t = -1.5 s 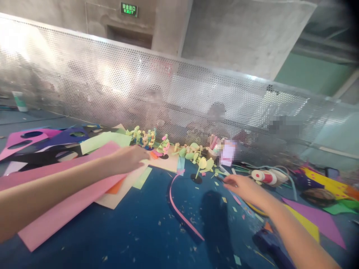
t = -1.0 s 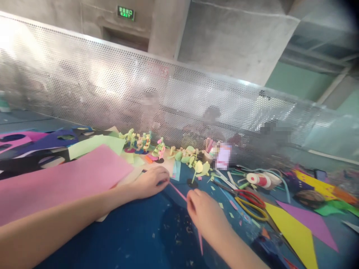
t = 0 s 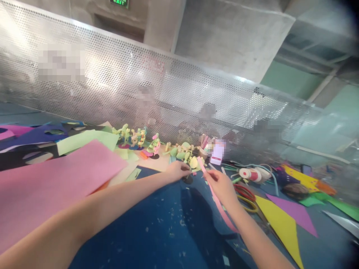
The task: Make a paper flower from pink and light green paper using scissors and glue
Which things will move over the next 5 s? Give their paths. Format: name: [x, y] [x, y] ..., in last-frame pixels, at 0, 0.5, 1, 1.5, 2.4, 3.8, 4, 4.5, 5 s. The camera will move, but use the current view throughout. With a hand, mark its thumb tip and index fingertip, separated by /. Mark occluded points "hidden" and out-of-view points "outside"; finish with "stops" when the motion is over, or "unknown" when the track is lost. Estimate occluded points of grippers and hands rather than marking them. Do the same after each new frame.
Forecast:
pink paper strip: [216, 199] [195, 211] [187, 207] [191, 219] [186, 208] [195, 162] [190, 154] [193, 169] [181, 174]
light green paper stem on black base: [188, 175] [166, 185] [163, 185] [162, 183] [157, 175] [158, 172] stops
red and yellow scissors: [242, 194] [242, 194] [242, 194] [242, 194] hidden [244, 185] [229, 194] [222, 200] [221, 191]
left hand: [192, 173]/[191, 173] [167, 183]/[171, 185] [165, 183]/[169, 178] [164, 178]/[165, 182] [158, 172]/[160, 172] [190, 168]/[190, 174] [188, 156]/[185, 165] [197, 168]/[194, 174] [192, 167]/[193, 172]
right hand: [204, 172]/[204, 176] [182, 188]/[181, 189] [178, 192]/[178, 194] [185, 190]/[184, 197] unknown

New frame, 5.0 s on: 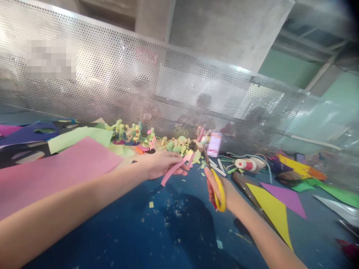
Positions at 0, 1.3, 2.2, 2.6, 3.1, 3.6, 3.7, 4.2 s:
pink paper strip: [176, 167] [175, 184] [174, 165] [168, 166] [178, 183] [176, 192] [178, 196] [179, 207]
light green paper stem on black base: [149, 165] [149, 165] [149, 165] [145, 171] [146, 170] [145, 179] stops
red and yellow scissors: [213, 181] [184, 193] stops
left hand: [186, 160]/[186, 164] [163, 190]/[158, 195] [152, 164]/[150, 161] [156, 162]/[157, 159] [156, 165]/[158, 163] [161, 170]/[163, 170] [162, 175]/[164, 173] [160, 176]/[162, 176]
right hand: [202, 173]/[207, 187] [194, 184]/[195, 190] [175, 165]/[174, 167] [165, 165]/[165, 168] [164, 170]/[162, 171] [162, 172]/[162, 174] [165, 177]/[166, 180] [169, 181]/[170, 182]

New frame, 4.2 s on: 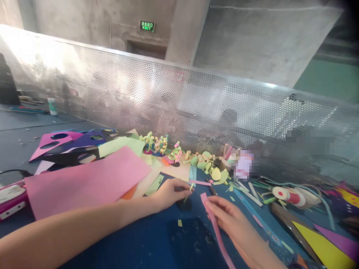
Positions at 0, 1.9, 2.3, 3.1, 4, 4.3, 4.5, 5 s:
pink paper strip: [218, 233] [190, 232] [190, 240] [191, 241] [179, 227] stops
light green paper stem on black base: [187, 197] [188, 187] [200, 187] [205, 188] [196, 186] stops
blue hot glue gun: [297, 264] [297, 264] [297, 264] [342, 257] [237, 229] [237, 230] stops
left hand: [193, 193]/[193, 192] [197, 199]/[196, 204] [200, 200]/[198, 204] [199, 198]/[198, 203] [199, 199]/[198, 204] [198, 198]/[199, 206] [200, 199]/[201, 203] [200, 198]/[199, 199]

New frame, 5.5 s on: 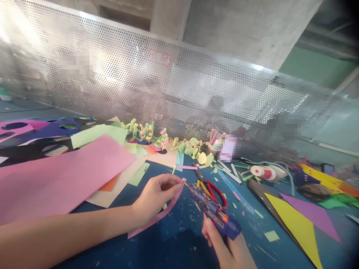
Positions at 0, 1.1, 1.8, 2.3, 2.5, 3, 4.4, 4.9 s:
pink paper strip: [162, 214] [162, 215] [163, 215] [170, 216] [177, 230] [205, 211] [179, 174] [178, 174]
light green paper stem on black base: [173, 171] [174, 171] [174, 171] [174, 169] [173, 172] [169, 182] stops
blue hot glue gun: [215, 211] [215, 210] [232, 202] [260, 226] [264, 231] stops
left hand: [183, 185]/[184, 185] [183, 185]/[182, 186] [181, 183]/[180, 185] [183, 180]/[183, 184] [186, 182]/[185, 187] [171, 173]/[168, 174] [173, 176]/[173, 170] [173, 176]/[174, 174]
right hand: [208, 231]/[204, 227] [208, 225]/[207, 225] [226, 215]/[222, 214] [255, 218]/[253, 212] [202, 196]/[197, 191] [187, 175]/[187, 176] [178, 173]/[175, 172] [178, 173]/[173, 173]

